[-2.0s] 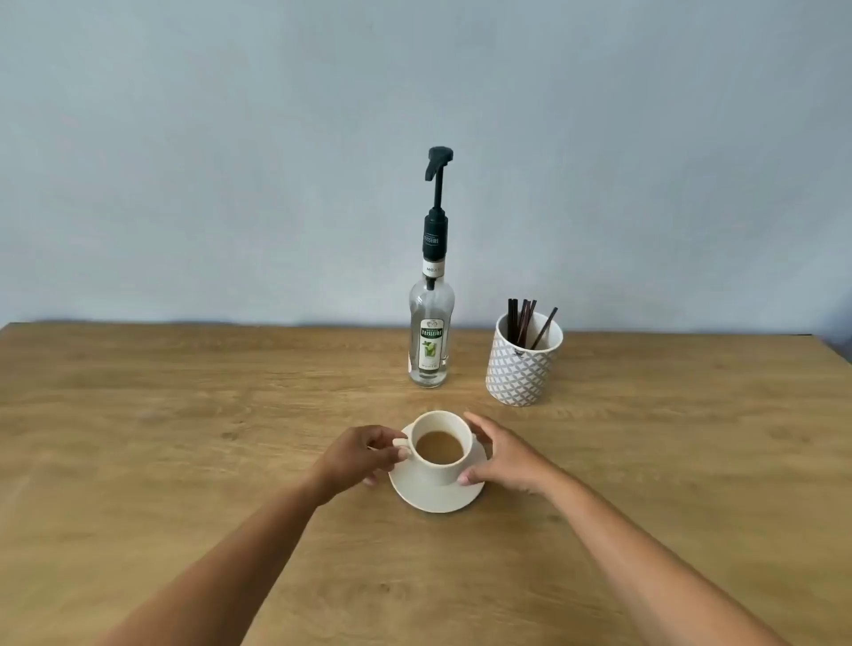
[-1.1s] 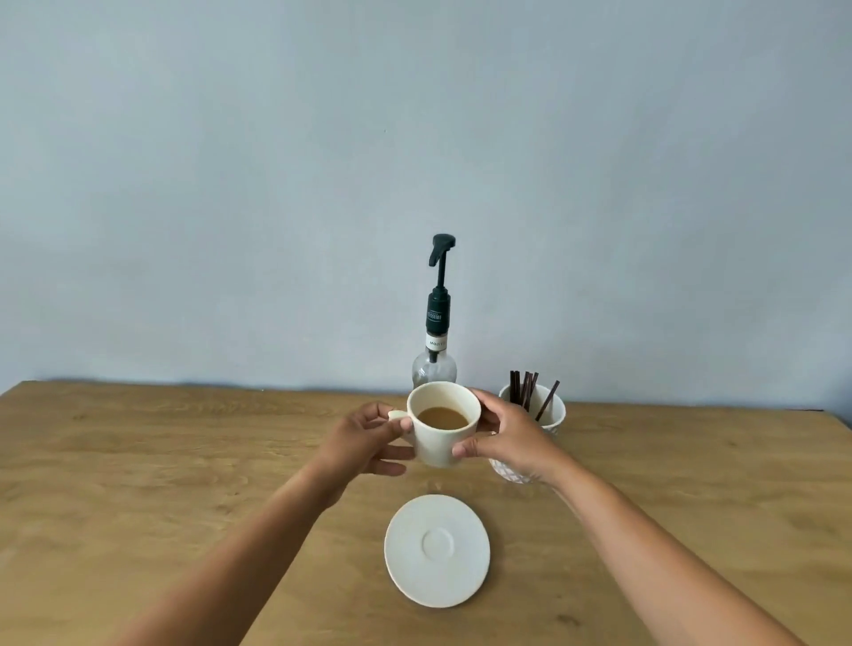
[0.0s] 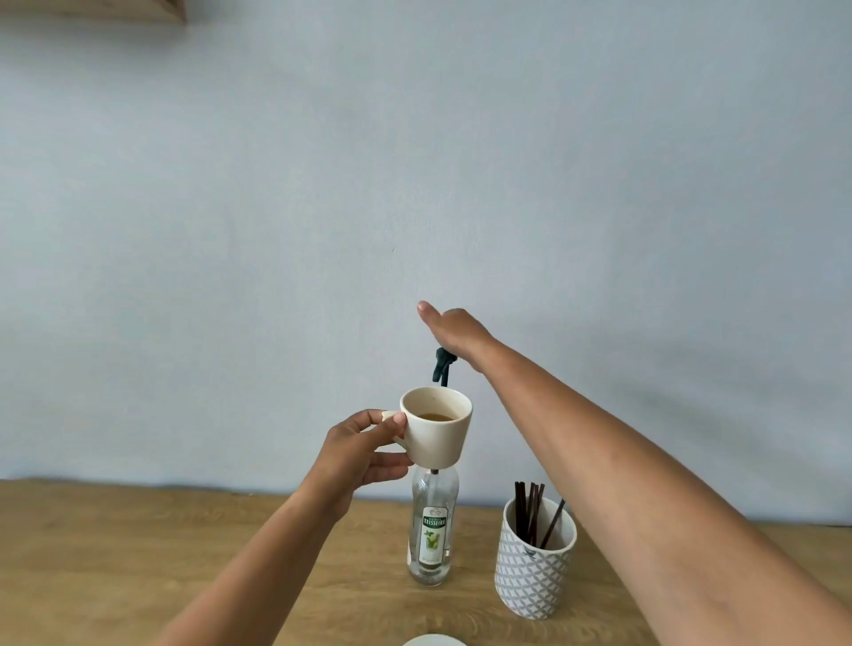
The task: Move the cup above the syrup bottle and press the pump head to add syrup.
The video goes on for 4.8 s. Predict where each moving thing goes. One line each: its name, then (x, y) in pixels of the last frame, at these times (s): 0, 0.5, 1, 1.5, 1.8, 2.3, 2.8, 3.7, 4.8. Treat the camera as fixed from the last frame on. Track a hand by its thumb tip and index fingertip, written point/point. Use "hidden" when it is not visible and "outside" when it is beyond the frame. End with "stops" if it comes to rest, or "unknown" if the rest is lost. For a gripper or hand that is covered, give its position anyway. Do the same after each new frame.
dark green syrup pump head: (445, 358) (443, 376) stops
right hand: (421, 299)/(443, 334) (400, 342)/(424, 362) (404, 353)/(419, 368) (400, 350)/(417, 365) (402, 349)/(418, 365) (399, 346)/(416, 362) (401, 352)/(418, 364) (401, 354)/(416, 365) (405, 359)/(417, 368)

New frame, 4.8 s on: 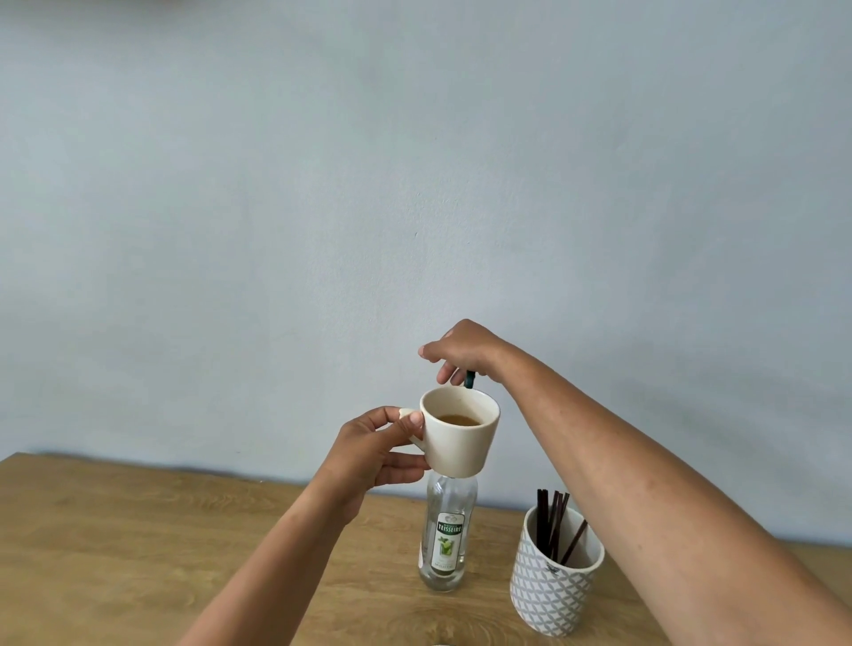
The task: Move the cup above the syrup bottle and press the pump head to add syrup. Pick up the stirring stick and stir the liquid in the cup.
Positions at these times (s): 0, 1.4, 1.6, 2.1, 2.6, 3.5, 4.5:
cream coffee cup: (459, 430) (460, 603) outside outside outside stops
dark green syrup pump head: (470, 377) (471, 358) stops
dark brown stirring stick: (570, 550) (570, 550) (570, 550) (570, 550) (570, 550) (574, 541) (591, 539)
left hand: (423, 414)/(422, 425) (423, 596)/(423, 609) (426, 640)/outside outside outside outside outside
right hand: (425, 354)/(437, 363) (502, 570)/(481, 594) (506, 621)/(483, 645) outside outside (570, 523)/(573, 522) (593, 503)/(590, 503)

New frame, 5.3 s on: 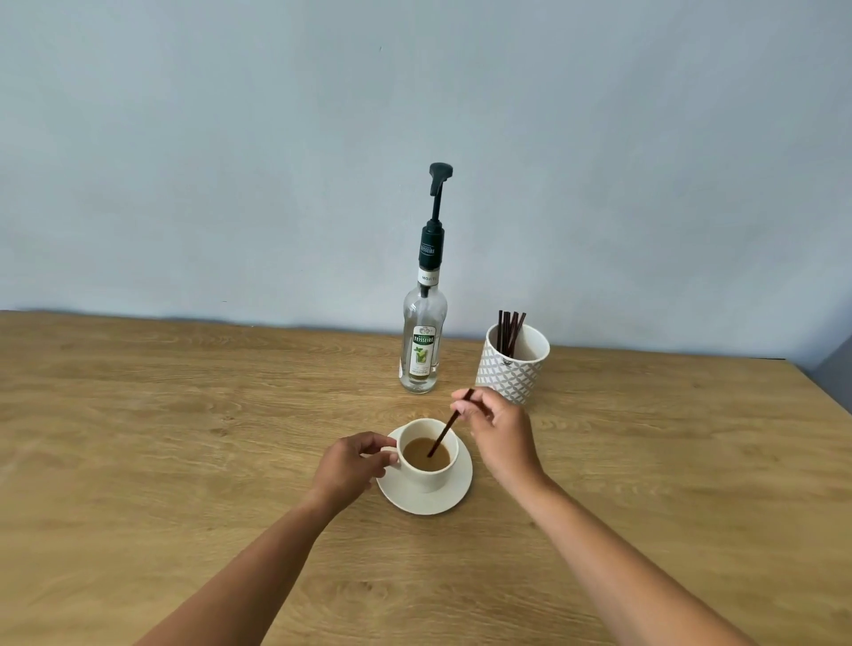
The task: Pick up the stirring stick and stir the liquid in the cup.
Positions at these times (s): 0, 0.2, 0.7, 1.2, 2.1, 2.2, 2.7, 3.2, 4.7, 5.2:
dark brown stirring stick: (447, 428) (441, 442) (449, 450) (450, 448) (431, 456) stops
right hand: (461, 404)/(454, 402) (449, 432)/(446, 428) (455, 441)/(449, 438) (459, 446)/(448, 437) (440, 452)/(426, 446) stops

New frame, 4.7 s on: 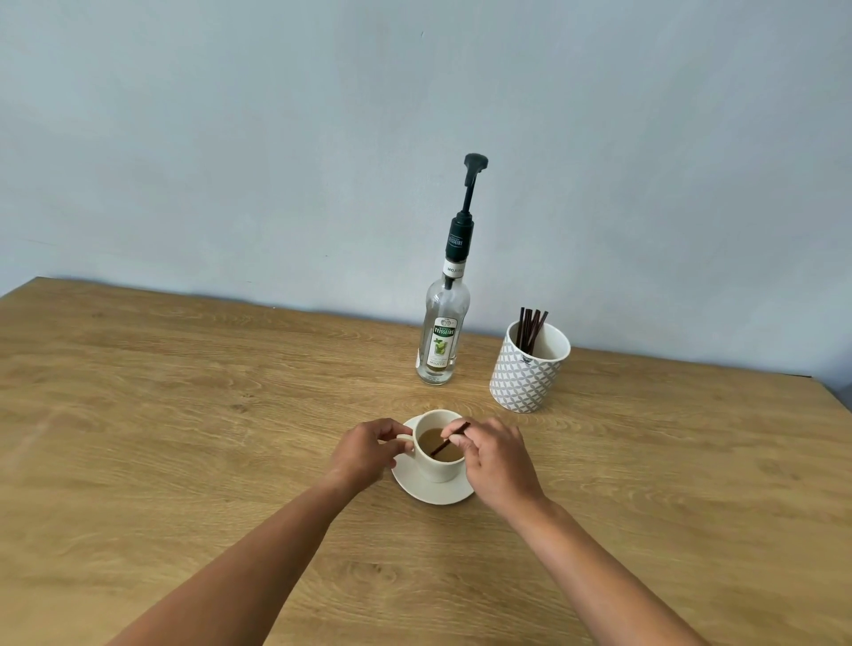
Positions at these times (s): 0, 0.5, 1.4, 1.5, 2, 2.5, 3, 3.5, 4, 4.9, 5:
dark brown stirring stick: (446, 444) (449, 442) (458, 440) (451, 441) (461, 440) (462, 440) (460, 434) (457, 429) (452, 431) (447, 442) (443, 440)
right hand: (460, 441)/(442, 434) (459, 438)/(446, 432) (466, 432)/(454, 429) (460, 430)/(448, 427) (467, 431)/(455, 429) (469, 430)/(458, 430) (468, 427)/(457, 424) (464, 423)/(452, 420) (461, 426)/(447, 423) (452, 433)/(438, 431) (449, 433)/(434, 429)

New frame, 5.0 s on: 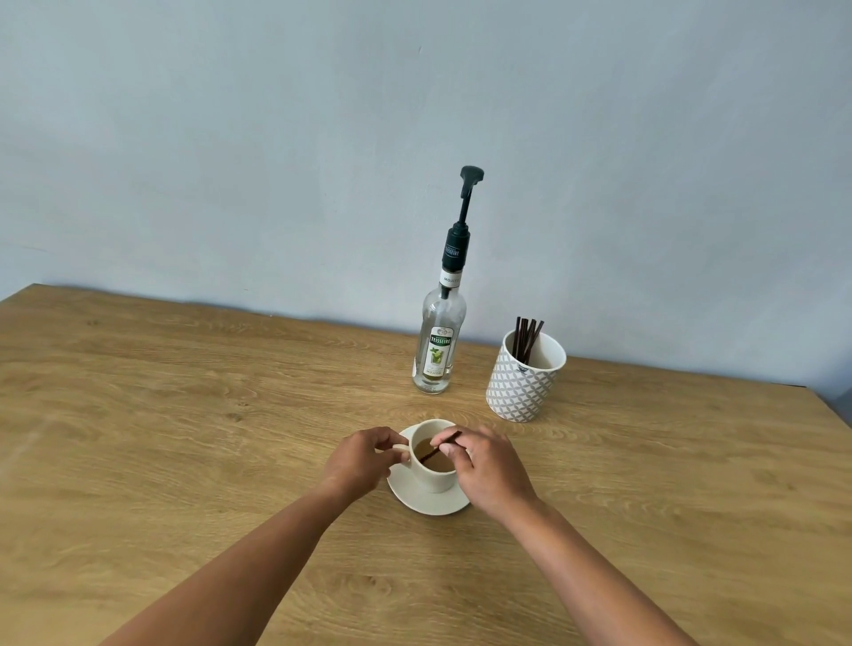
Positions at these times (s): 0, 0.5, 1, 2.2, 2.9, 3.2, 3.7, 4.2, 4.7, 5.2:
right hand: (444, 443)/(429, 439) (445, 440)/(431, 438) (451, 442)/(438, 440) (451, 443)/(437, 440) (459, 443)/(447, 441) (455, 443)/(442, 438) (455, 445)/(440, 443) (457, 445)/(444, 441) (450, 444)/(435, 440) (449, 447)/(435, 443)

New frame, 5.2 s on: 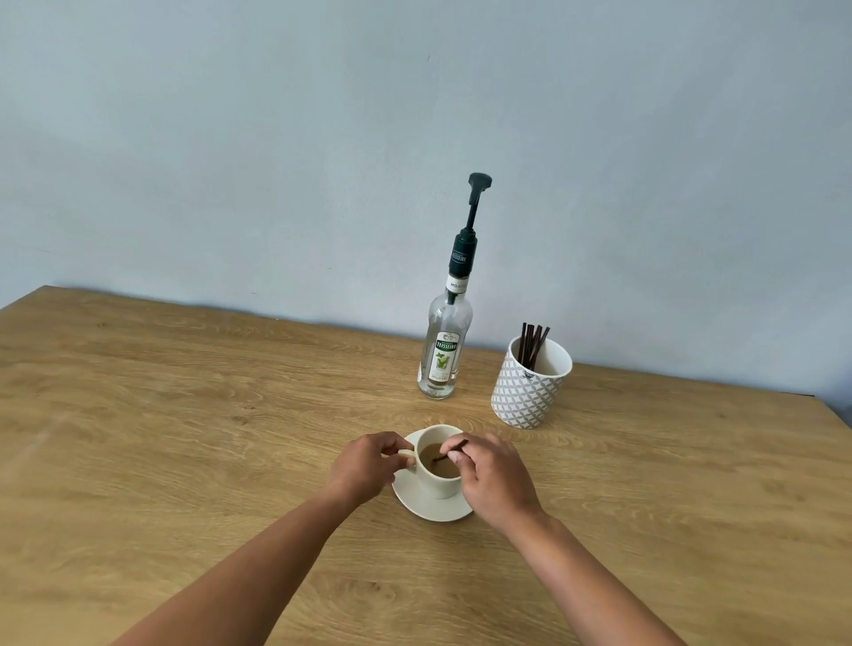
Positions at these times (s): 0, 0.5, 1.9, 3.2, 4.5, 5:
dark brown stirring stick: (447, 454) (446, 455) (453, 458) (452, 461) (520, 491) outside
left hand: (413, 461)/(415, 455) (413, 461)/(414, 455) (400, 482)/(396, 439) (385, 490)/(372, 447) (381, 497)/(371, 457) (484, 632)/(485, 590)
right hand: (455, 453)/(441, 449) (455, 449)/(441, 447) (462, 452)/(448, 447) (457, 460)/(446, 453) (538, 499)/(531, 487) outside

